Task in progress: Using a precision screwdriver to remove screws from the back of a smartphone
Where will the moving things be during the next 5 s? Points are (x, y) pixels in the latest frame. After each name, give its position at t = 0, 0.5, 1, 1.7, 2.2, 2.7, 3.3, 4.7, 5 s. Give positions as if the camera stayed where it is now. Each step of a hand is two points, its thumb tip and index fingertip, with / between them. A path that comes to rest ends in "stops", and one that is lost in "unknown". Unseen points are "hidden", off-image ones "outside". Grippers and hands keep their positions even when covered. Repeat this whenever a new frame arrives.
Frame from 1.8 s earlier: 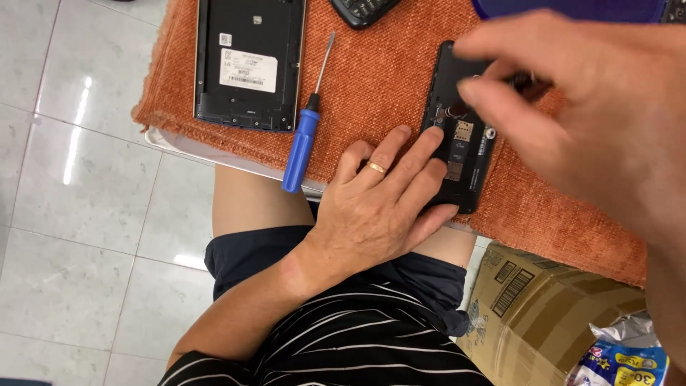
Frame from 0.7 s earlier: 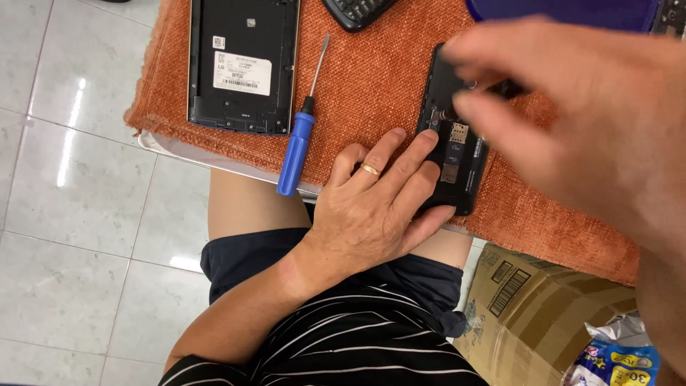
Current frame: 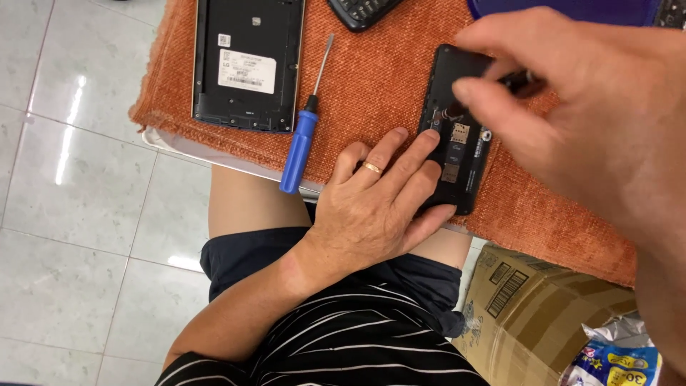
black precision screwdriver: (502, 88) (498, 91) (502, 91) (492, 93) hidden hidden (500, 86) (488, 97) (487, 98)
right hand: (457, 83)/(450, 47) (453, 90)/(447, 54) (460, 70)/(458, 43) (481, 75)/(454, 56) (467, 106)/(442, 83) (467, 131)/(440, 99) (466, 85)/(457, 53) (459, 88)/(446, 52) (449, 89)/(440, 57)

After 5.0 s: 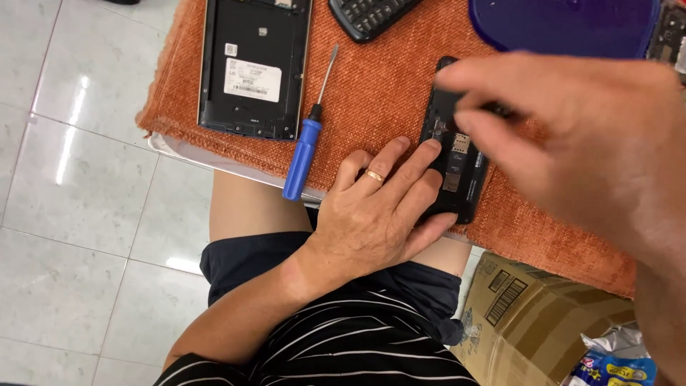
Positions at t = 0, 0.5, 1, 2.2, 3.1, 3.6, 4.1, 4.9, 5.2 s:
black precision screwdriver: (488, 109) (489, 109) (492, 110) (502, 98) (487, 115) (484, 114) (495, 106) (499, 106) (488, 110)
right hand: (451, 100)/(442, 70) (458, 104)/(444, 75) (455, 95)/(445, 73) (465, 99)/(451, 68) (470, 112)/(460, 103) (475, 100)/(457, 93) (467, 95)/(450, 75) (475, 100)/(457, 71) (475, 106)/(456, 78)

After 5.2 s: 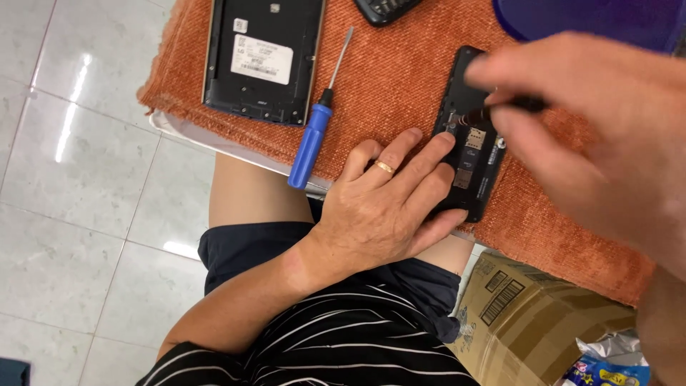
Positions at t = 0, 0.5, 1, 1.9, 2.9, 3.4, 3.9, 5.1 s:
black precision screwdriver: (510, 104) (521, 103) (526, 101) (517, 101) (521, 103) (519, 105) (527, 102) hidden
left hand: (470, 209)/(443, 173) (472, 208)/(444, 173) (471, 209)/(443, 172) (471, 209)/(443, 172) (471, 208)/(443, 173) (472, 209)/(443, 174) (471, 208)/(443, 174) (485, 204)/(455, 169)
right hand: (496, 99)/(479, 67) (500, 96)/(482, 75) (489, 106)/(485, 75) (495, 89)/(480, 62) (489, 94)/(482, 61) (498, 86)/(486, 63) (494, 84)/(486, 53) (504, 129)/(516, 81)

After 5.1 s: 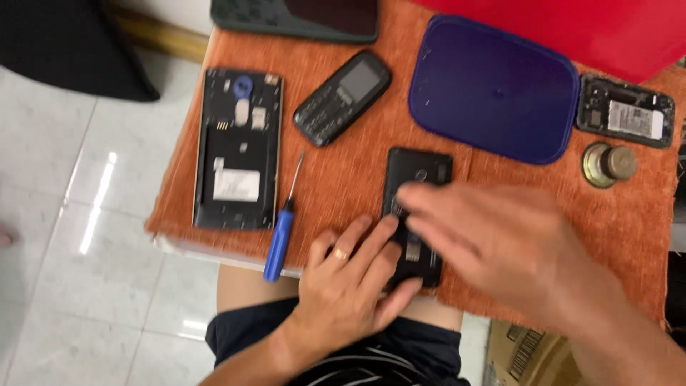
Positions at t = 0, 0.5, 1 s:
black precision screwdriver: hidden (409, 196) (545, 20)
left hand: (420, 279)/(394, 250) (400, 243)/(393, 232) (420, 244)/(397, 244)
right hand: (409, 223)/(404, 193) (390, 226)/(361, 191) (541, 7)/outside

